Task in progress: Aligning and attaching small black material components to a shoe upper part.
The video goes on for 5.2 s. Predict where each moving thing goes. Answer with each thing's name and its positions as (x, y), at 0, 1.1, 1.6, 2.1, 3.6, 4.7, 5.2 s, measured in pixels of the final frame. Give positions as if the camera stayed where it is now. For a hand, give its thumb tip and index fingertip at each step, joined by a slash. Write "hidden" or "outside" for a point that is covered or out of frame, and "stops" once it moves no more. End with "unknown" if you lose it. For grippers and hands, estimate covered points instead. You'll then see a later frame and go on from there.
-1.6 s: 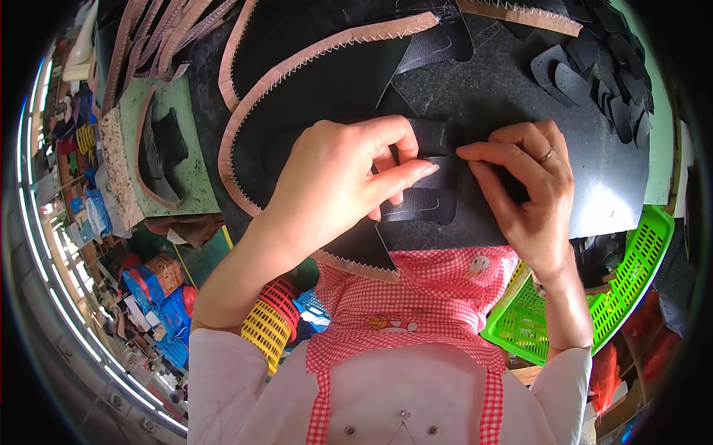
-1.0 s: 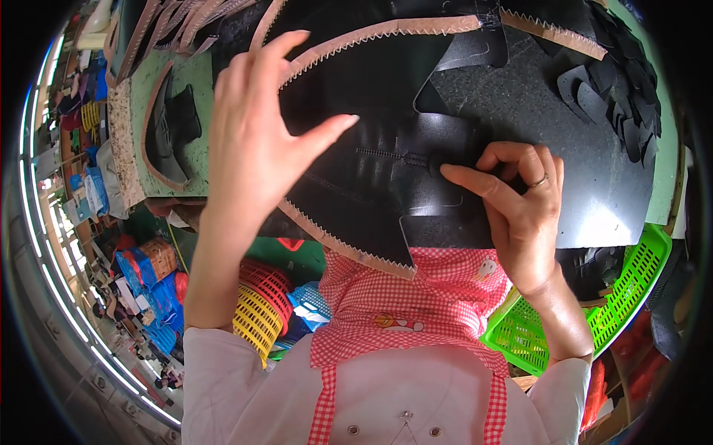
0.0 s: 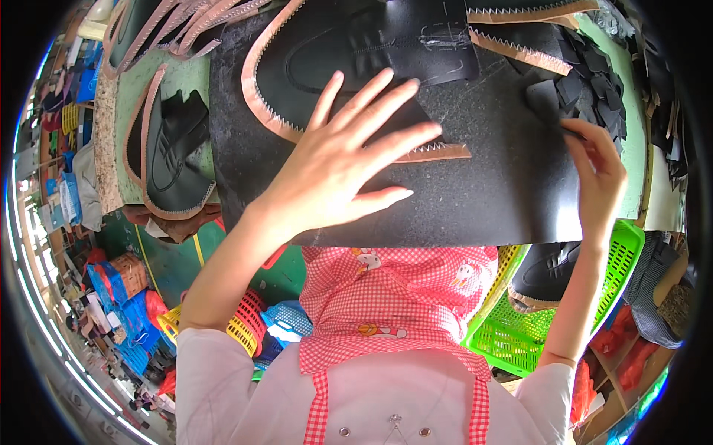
black shoe upper with tan trim: (359, 56) (170, 150) stops
small black patch: (546, 103) (447, 180) (444, 180) (439, 174) hidden hidden hidden
small black patch: hidden hidden hidden hidden (460, 196) (456, 141) (453, 141)
left hand: (388, 189)/(425, 127) (438, 177)/(420, 180) (436, 180)/(419, 182) (300, 121)/(276, 82) (444, 209)/(432, 183) (443, 136)/(430, 143) (437, 132)/(413, 120)
right hand: (571, 142)/(567, 125) (484, 178)/(476, 164) (479, 180)/(475, 165) (478, 195)/(450, 170) (480, 205)/(485, 162) (494, 169)/(492, 148) (480, 161)/(484, 143)

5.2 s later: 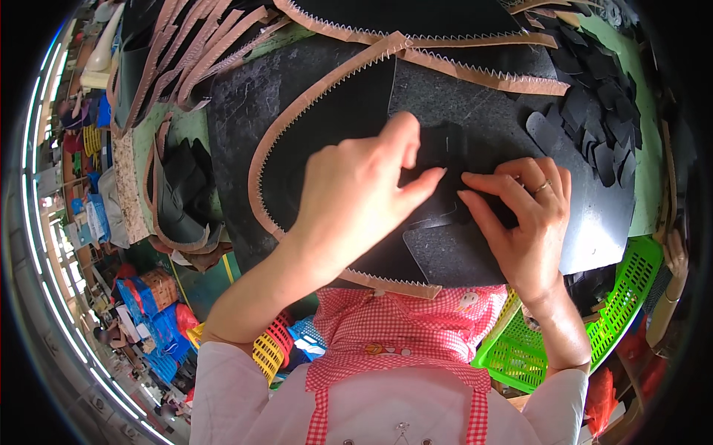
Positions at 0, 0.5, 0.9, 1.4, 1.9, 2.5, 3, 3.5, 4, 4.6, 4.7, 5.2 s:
black shoe upper with tan trim: (345, 167) (355, 171) (340, 223) (182, 190) (182, 190) (182, 190) (182, 190) (182, 190) (182, 190) hidden hidden hidden
black shoe upper with tan trim: hidden hidden hidden outside (375, 56) (363, 185) (363, 185) (363, 185) (363, 185) (207, 212) (231, 229) (231, 229)
black shoe upper with tan trim: hidden hidden hidden hidden hidden (453, 81) (453, 81) (453, 81) (453, 81) (453, 81) (453, 81) (396, 183)
small black patch: (443, 180) (438, 176) (419, 247) hidden hidden hidden hidden hidden hidden hidden hidden hidden
small black patch: hidden hidden (538, 126) (549, 147) (551, 143) (458, 232) (453, 233) (453, 231) (446, 223) hidden hidden hidden
small black patch: hidden hidden hidden hidden hidden hidden hidden hidden hidden (538, 149) (548, 163) (559, 191)
left hand: (428, 170)/(399, 163) (391, 291)/(417, 231) (324, 295)/(344, 267) (292, 194)/(273, 139) (272, 159)/(289, 129) (445, 233)/(425, 235) (442, 232)/(423, 240) (440, 228)/(423, 235) (314, 163)/(281, 120) (201, 175)/(186, 142) (338, 175)/(368, 140) (394, 247)/(413, 214)
right hand: (474, 197)/(477, 179) (466, 196)/(447, 173) (527, 145)/(530, 117) (544, 147)/(549, 139) (557, 171)/(561, 149) (501, 221)/(497, 197) (501, 213)/(490, 201) (484, 225)/(488, 203) (481, 250)/(457, 231) (540, 164)/(543, 141) (542, 171)/(545, 153) (567, 194)/(570, 177)

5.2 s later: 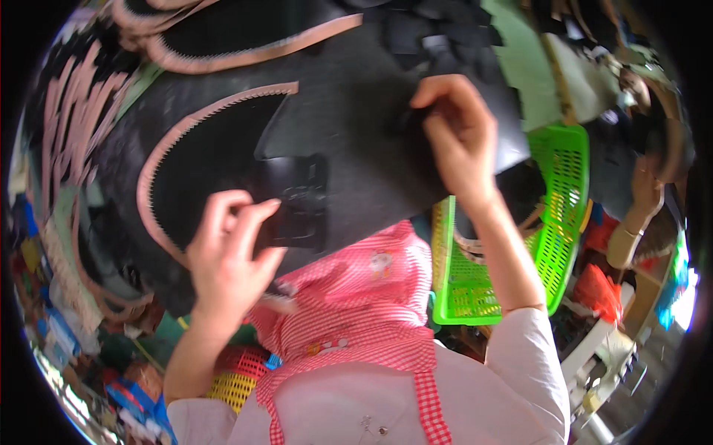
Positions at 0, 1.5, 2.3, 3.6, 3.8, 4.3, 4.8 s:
black shoe upper with tan trim: (234, 178) (230, 194) (245, 204) (100, 246) stops
black shoe upper with tan trim: (256, 28) (256, 28) (256, 28) (254, 187) (237, 174) stops
small black patch: (414, 118) (318, 196) (312, 192) hidden hidden hidden hidden
small black patch: hidden hidden hidden (430, 137) (323, 203) (331, 182) (330, 183)
left hand: (276, 239)/(272, 201) (312, 187)/(299, 193) (185, 184)/(158, 173) (228, 279)/(232, 241) (298, 214)/(284, 206) (317, 183)/(304, 197) (317, 182)/(306, 195)
right hand: (428, 117)/(418, 99) (357, 181)/(343, 168) (360, 200)/(318, 191) (436, 136)/(436, 130) (352, 193)/(347, 181) (370, 150)/(358, 142) (364, 159)/(356, 144)

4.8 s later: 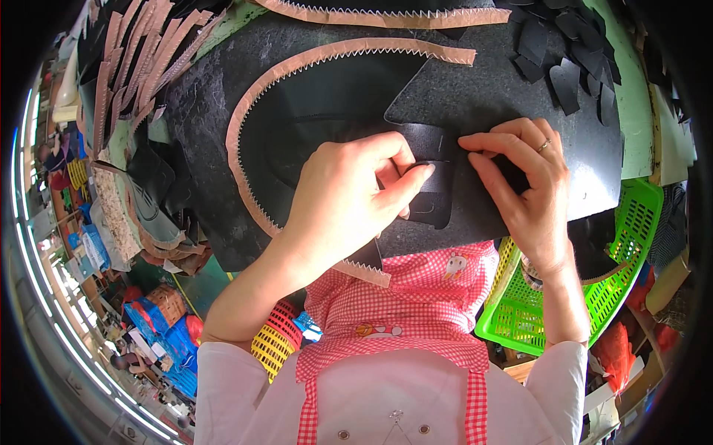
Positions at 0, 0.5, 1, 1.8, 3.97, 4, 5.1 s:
black shoe upper with tan trim: (332, 142) (332, 142) (165, 240) (139, 202) (139, 202) (139, 202) hidden
black shoe upper with tan trim: hidden hidden outside outside (324, 123) (324, 123) (139, 206)
small black patch: hidden hidden (554, 75) (538, 97) (424, 166) (424, 166) (188, 175)
left hand: (421, 171)/(406, 183) (378, 210)/(351, 184) (150, 276)/(147, 247) outside (424, 161)/(408, 167) (425, 161)/(407, 167) (112, 235)/(95, 234)
right hand: (476, 161)/(472, 144) (471, 187)/(441, 164) (565, 96)/(569, 66) (528, 109)/(533, 90) (469, 174)/(465, 153) (467, 175)/(465, 154) (524, 127)/(512, 114)

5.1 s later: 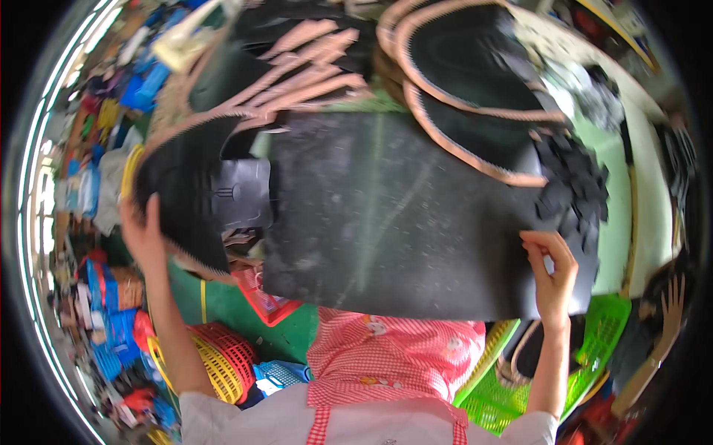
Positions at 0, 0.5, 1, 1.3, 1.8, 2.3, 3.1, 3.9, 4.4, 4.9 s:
black shoe upper with tan trim: (200, 189) (226, 196) (226, 196) (226, 196) (226, 196) (226, 196) (226, 196) hidden hidden hidden
black shoe upper with tan trim: hidden (225, 49) (399, 236) (399, 236) (399, 236) (399, 236) (422, 245) (631, 212) (630, 236) (630, 236)
black shoe upper with tan trim: hidden hidden hidden hidden hidden hidden hidden hidden (267, 48) (325, 72)
stack of black shoe uppers with tan trim: (273, 67) (273, 67) (273, 67) (273, 67) (273, 67) (273, 67) (273, 67) (273, 67) (283, 67) (312, 98)
small black patch: hidden (543, 188) (549, 196) (481, 276) (444, 271) (444, 271) (440, 255) hidden hidden hidden
small black patch: hidden hidden hidden hidden hidden hidden hidden hidden (556, 243) (515, 258)
left hand: (157, 194)/(139, 181) (195, 68)/(196, 47) (366, 331)/(397, 301) (435, 283)/(433, 269) (431, 267)/(420, 272) (433, 267)/(422, 272) (365, 323)/(395, 311) (240, 67)/(242, 44) (251, 46)/(258, 28) (369, 137)/(385, 110)
right hand: (529, 246)/(524, 236) (537, 198)/(544, 168) (566, 204)/(565, 183) (487, 280)/(497, 240) (479, 271)/(475, 259) (475, 272)/(473, 261) (442, 271)/(461, 223) (607, 230)/(618, 220) (555, 249)/(558, 236) (518, 257)/(519, 251)

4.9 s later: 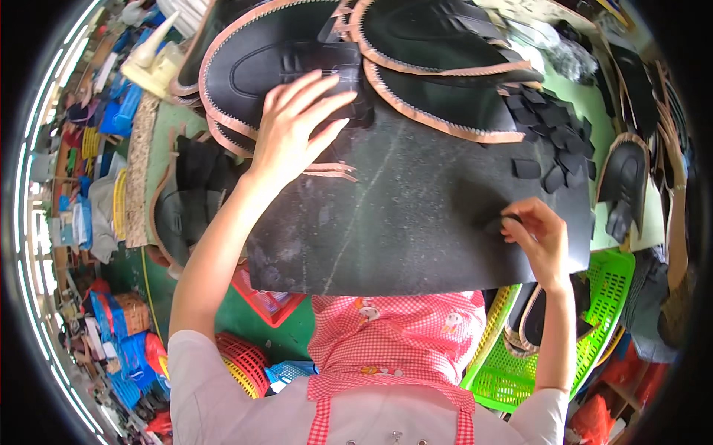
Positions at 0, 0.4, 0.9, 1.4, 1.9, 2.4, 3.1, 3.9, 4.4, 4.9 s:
black shoe upper with tan trim: (278, 67) (271, 71) (296, 100) (374, 218) (374, 218) (374, 218) (374, 218) (615, 170) (612, 164) (612, 164)
black shoe upper with tan trim: hidden hidden hidden (283, 112) (283, 112) (283, 112) (283, 112) (283, 112) (286, 84) (301, 125)
stack of black shoe uppers with tan trim: (267, 95) (271, 113) stops
small black patch: (501, 224) (498, 222) (515, 225) (444, 259) (436, 266) (434, 265) (434, 257) hidden hidden hidden
small black patch: hidden hidden hidden hidden hidden hidden hidden hidden (595, 229) (578, 218)
left hand: (330, 123)/(341, 94) (307, 115)/(314, 72) (298, 116)/(295, 118) (435, 267)/(427, 260) (427, 263)/(416, 264) (427, 264)/(417, 263) (406, 261)/(402, 253) (290, 176)/(333, 132) (308, 174)/(309, 160) (299, 202)/(290, 204)
right hand: (504, 222)/(505, 216) (507, 220)/(508, 213) (525, 220)/(526, 212) (458, 268)/(458, 261) (471, 258)/(466, 247) (471, 257)/(465, 247) (461, 262)/(472, 231) (629, 203)/(642, 204) (589, 232)/(595, 220) (584, 222)/(586, 206)

